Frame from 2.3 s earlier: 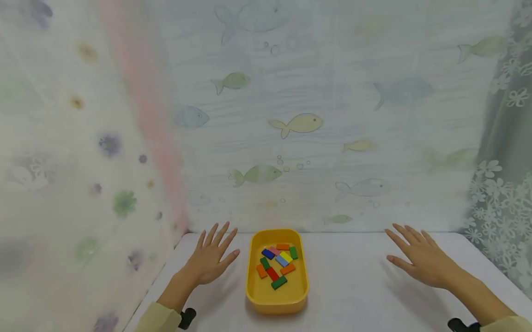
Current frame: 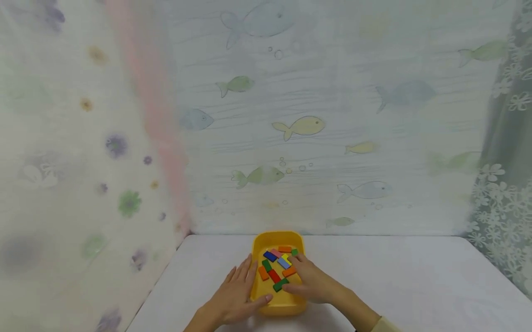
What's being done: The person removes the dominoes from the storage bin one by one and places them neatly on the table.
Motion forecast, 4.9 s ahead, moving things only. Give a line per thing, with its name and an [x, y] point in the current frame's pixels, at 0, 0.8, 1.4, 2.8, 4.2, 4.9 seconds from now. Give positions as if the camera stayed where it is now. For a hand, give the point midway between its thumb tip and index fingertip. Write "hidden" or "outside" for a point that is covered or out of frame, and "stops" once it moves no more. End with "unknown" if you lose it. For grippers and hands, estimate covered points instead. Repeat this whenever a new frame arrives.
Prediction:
green domino: [280, 285] [277, 286] [276, 286] [273, 271] [318, 248] [321, 255]
right hand: [280, 272] [273, 286] [273, 285] [268, 274] [315, 253] [317, 259]

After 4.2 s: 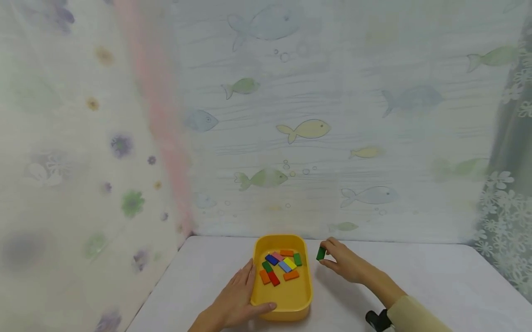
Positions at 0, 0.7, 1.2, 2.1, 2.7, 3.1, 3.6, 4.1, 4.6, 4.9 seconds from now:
right hand: [317, 258] [319, 263] [319, 262] [319, 257] [301, 262] [283, 269] [269, 280] stops

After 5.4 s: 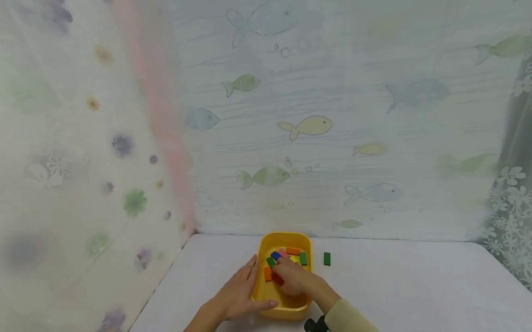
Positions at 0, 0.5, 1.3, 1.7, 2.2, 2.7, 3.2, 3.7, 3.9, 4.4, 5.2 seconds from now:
red domino: [278, 279] [275, 281] [273, 275] [283, 266] [301, 248] [324, 249] [334, 250] stops
right hand: [272, 283] [268, 286] [267, 279] [276, 269] [295, 251] [319, 252] [328, 254] [326, 254] [326, 254] [327, 252] [310, 250]

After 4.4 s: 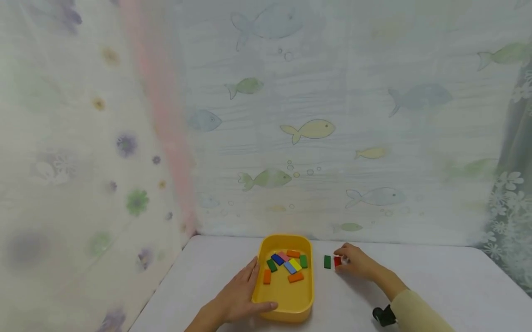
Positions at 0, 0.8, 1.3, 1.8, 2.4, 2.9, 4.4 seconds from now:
orange domino: [267, 277] [267, 277] [267, 277] [267, 277] [267, 277] [267, 280] [291, 260]
right hand: [331, 262] [315, 262] [292, 271] [274, 281] [264, 279] [261, 284] [286, 264]

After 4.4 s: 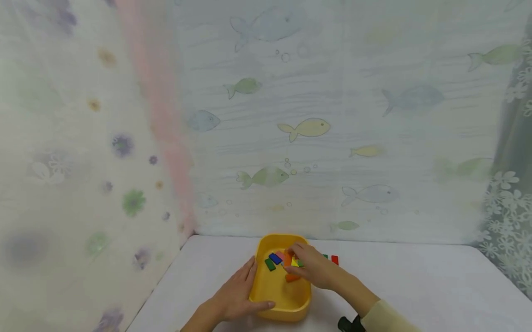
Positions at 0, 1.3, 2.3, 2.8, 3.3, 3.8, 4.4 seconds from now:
orange domino: [288, 259] [346, 256] [346, 262] stops
right hand: [283, 264] [341, 259] [341, 265] [341, 264] [341, 260] [323, 256] [288, 265]

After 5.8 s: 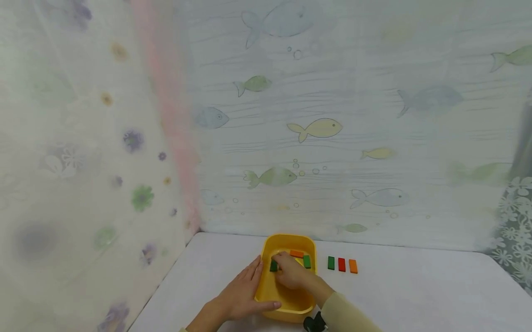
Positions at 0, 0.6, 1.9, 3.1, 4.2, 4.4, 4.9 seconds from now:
green domino: [274, 265] [272, 272] [280, 261] [319, 257] [364, 260] [367, 262] [367, 265]
right hand: [271, 267] [267, 272] [273, 264] [312, 260] [357, 263] [360, 266] [360, 267]

